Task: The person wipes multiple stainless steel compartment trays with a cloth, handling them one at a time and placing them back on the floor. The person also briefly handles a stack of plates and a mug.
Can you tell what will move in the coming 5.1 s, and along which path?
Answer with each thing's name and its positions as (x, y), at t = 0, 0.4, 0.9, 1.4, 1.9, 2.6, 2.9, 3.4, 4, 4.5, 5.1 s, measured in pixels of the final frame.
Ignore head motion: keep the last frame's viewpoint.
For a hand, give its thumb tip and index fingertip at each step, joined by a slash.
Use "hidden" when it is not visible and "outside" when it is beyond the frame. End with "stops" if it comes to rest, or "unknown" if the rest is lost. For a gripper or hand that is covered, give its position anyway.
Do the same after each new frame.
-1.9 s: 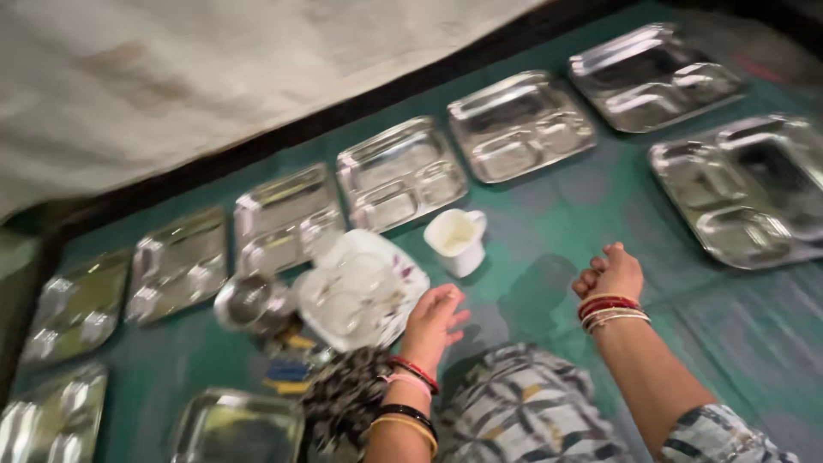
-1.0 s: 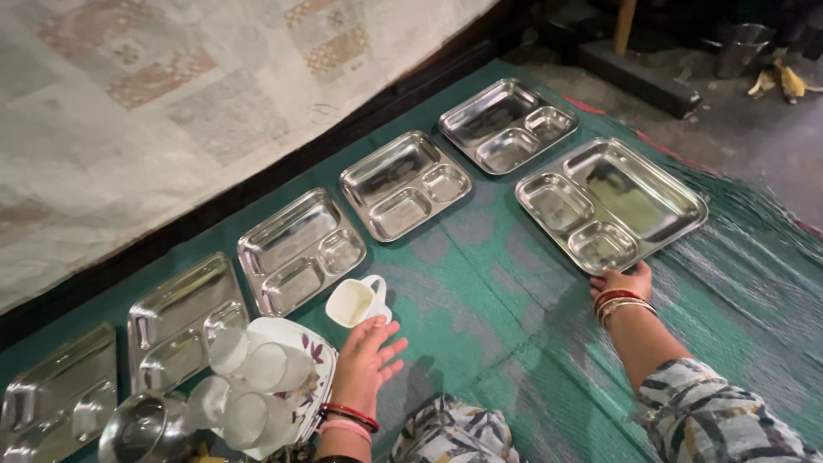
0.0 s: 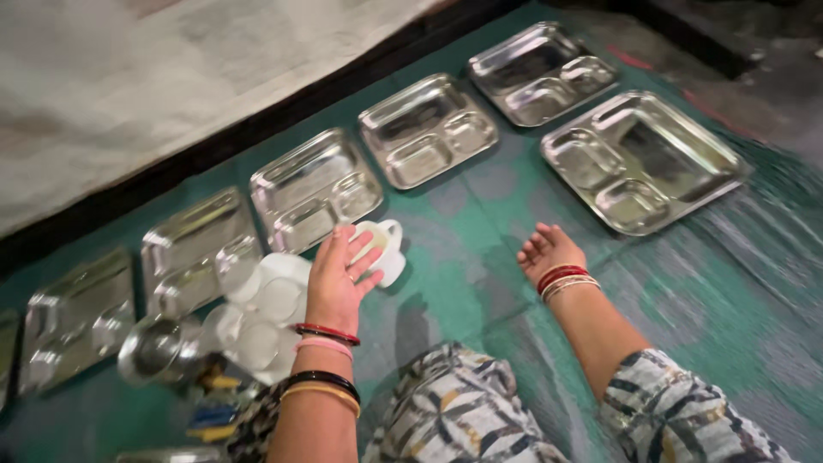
steel compartment tray: (167, 457) (167, 457) outside outside outside outside outside outside outside outside outside
dark patterned cloth: (257, 422) (257, 422) (261, 459) (293, 433) outside outside outside outside outside (292, 437) (327, 405)
left hand: (335, 232)/(354, 228) (115, 434)/(149, 404) outside outside outside outside outside outside outside outside outside
right hand: (555, 227)/(542, 229) (355, 297)/(344, 300) (271, 439)/(253, 402) (313, 417)/(287, 402) outside/(229, 441) outside outside outside outside (303, 461)/(282, 417) (336, 431)/(312, 419)

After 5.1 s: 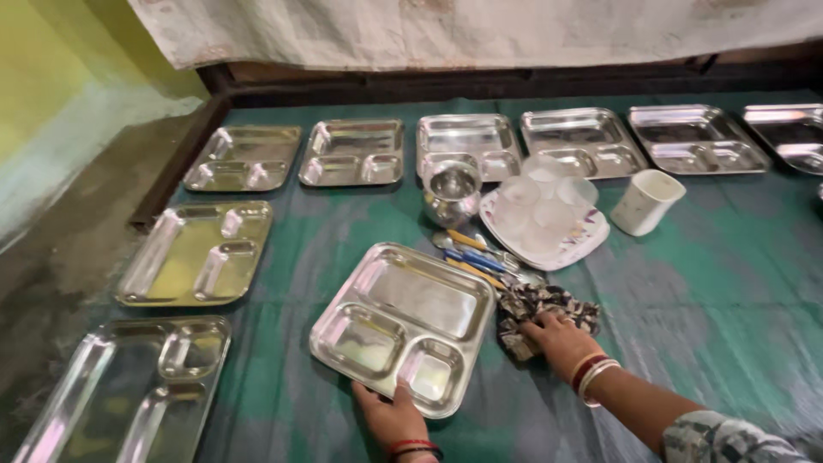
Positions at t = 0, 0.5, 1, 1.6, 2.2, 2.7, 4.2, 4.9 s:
steel compartment tray: (404, 327) (455, 365) (483, 374) (488, 369) (514, 312) (718, 266) (520, 265) (641, 407)
dark patterned cloth: (543, 319) (595, 335) (574, 344) (557, 351) (557, 277) (707, 280) (505, 389) (614, 337)
left hand: (400, 376)/(360, 366) (403, 413)/(378, 389) (414, 421)/(401, 421) (429, 385)/(419, 398) (458, 383)/(465, 376) (589, 385)/(556, 353) (415, 344)/(432, 337) (617, 389)/(614, 327)
right hand: (543, 345)/(519, 324) (607, 346)/(595, 310) (584, 352)/(573, 321) (565, 358)/(559, 328) (571, 317)/(574, 249) (711, 336)/(715, 257) (536, 427)/(512, 395) (617, 364)/(622, 319)

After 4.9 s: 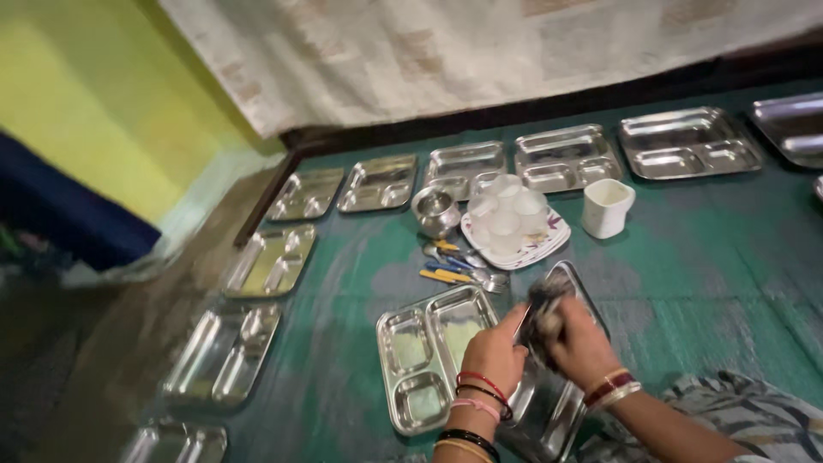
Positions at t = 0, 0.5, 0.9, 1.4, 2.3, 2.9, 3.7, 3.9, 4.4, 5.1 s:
steel compartment tray: (556, 367) (584, 356) (587, 365) (581, 361) (573, 336) (550, 360) (534, 352) (540, 358) (543, 351) (531, 335)
dark patterned cloth: (545, 315) (556, 327) (561, 326) (574, 311) (559, 255) (562, 286) (556, 280) (529, 281) (580, 277) (478, 339)
left hand: (525, 349)/(525, 303) (540, 332)/(554, 292) (546, 340)/(554, 296) (541, 340)/(548, 294) (519, 337)/(518, 292) (490, 340)/(469, 310) (477, 332)/(479, 324) (489, 346)/(479, 329) (488, 345)/(481, 335) (437, 346)/(451, 330)
right hand: (549, 336)/(554, 301) (578, 358)/(564, 323) (579, 362)/(561, 331) (576, 357)/(554, 317) (568, 259)/(572, 231) (573, 291)/(566, 272) (570, 281)/(561, 256) (541, 287)/(532, 262) (595, 287)/(582, 256) (507, 392)/(487, 364)

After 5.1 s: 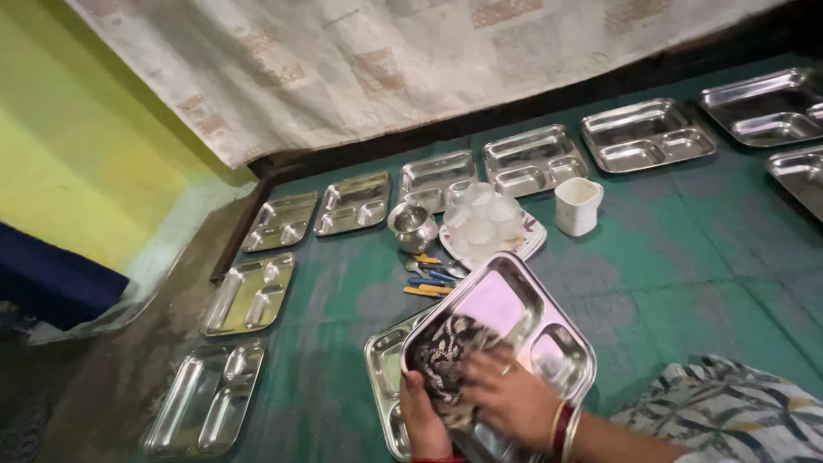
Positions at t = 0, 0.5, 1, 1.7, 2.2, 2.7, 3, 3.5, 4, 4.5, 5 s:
steel compartment tray: (502, 350) (493, 338) (474, 337) (480, 355) (483, 357) (479, 359) (478, 351) (475, 349) (421, 324) (419, 315) (442, 327)
dark patterned cloth: (450, 360) (407, 344) (401, 359) (433, 310) (447, 296) (459, 282) (438, 307) (455, 279) (477, 326) (469, 351) (504, 320)
left hand: (410, 374)/(424, 354) (380, 371)/(404, 342) (372, 378)/(402, 352) (370, 384)/(387, 365) (374, 388)/(396, 364) (372, 391)/(395, 362) (372, 390)/(395, 366) (369, 391)/(392, 359) (341, 404)/(364, 363) (321, 392)/(350, 353) (346, 367)/(365, 339)
right hand: (484, 411)/(461, 385) (444, 392)/(412, 362) (438, 413)/(407, 387) (466, 284)/(467, 263) (456, 342)/(428, 313) (450, 345)/(427, 309) (445, 370)/(416, 335) (449, 337)/(426, 299) (469, 382)/(444, 351) (513, 377)/(485, 374) (521, 325)/(514, 301)

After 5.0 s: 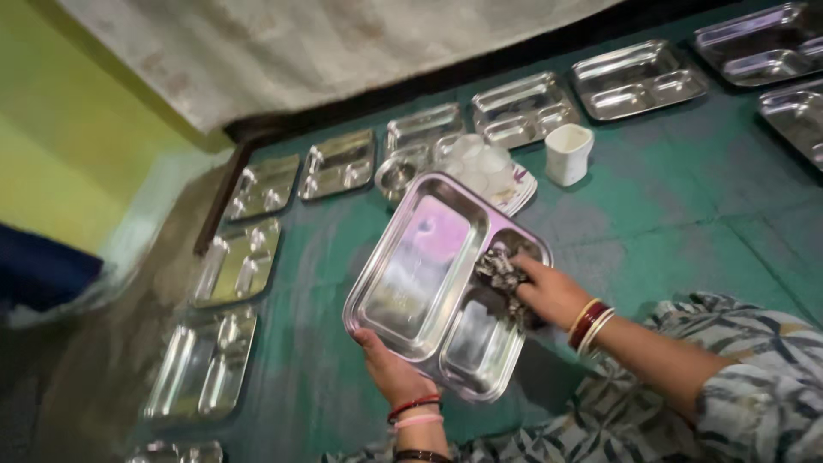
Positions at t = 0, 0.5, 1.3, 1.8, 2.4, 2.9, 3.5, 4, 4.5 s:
steel compartment tray: (447, 286) (574, 308) (507, 359) (478, 324) (458, 349) (467, 346) (495, 360) (491, 326) (504, 317)
dark patterned cloth: (508, 277) (714, 263) (499, 335) (457, 343) (519, 341) (558, 345) (441, 259) (540, 306) (551, 237)
left hand: (355, 329)/(371, 303) (516, 250)/(554, 228) (468, 292)/(481, 283) (426, 327)/(441, 315) (424, 341)/(419, 330) (427, 335)/(424, 322) (459, 336)/(465, 321) (477, 318)/(472, 311) (485, 323)/(478, 310)
right hand: (526, 280)/(517, 258) (759, 237)/(731, 225) (515, 354)/(514, 316) (462, 373)/(461, 339) (523, 371)/(519, 337) (549, 348)/(554, 329) (463, 274)/(456, 253) (550, 325)/(550, 284) (550, 230)/(538, 233)

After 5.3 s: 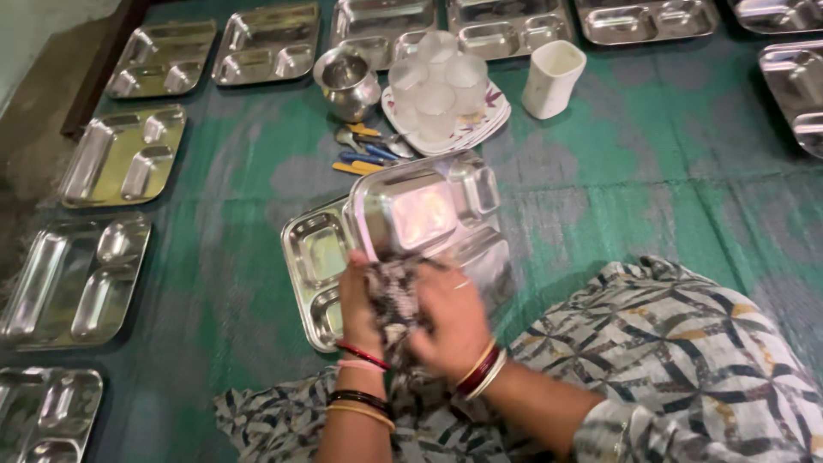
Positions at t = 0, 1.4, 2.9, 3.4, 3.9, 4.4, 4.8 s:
steel compartment tray: (431, 244) (413, 260) (413, 253) (415, 248) (416, 255) (418, 240) (421, 252)
dark patterned cloth: (401, 302) (482, 266) (482, 241) (385, 288) (503, 233) (406, 280) (493, 224)
left hand: (372, 256)/(390, 260) (371, 239)/(372, 235) (356, 235)/(374, 242) (349, 241)/(368, 244) (356, 240)/(375, 240) (356, 241)/(373, 244) (359, 238)/(380, 250)
right hand: (414, 323)/(416, 278) (488, 267)/(496, 252) (482, 242)/(492, 223) (381, 330)/(389, 283) (500, 227)/(511, 226) (408, 319)/(409, 275) (494, 221)/(510, 210)

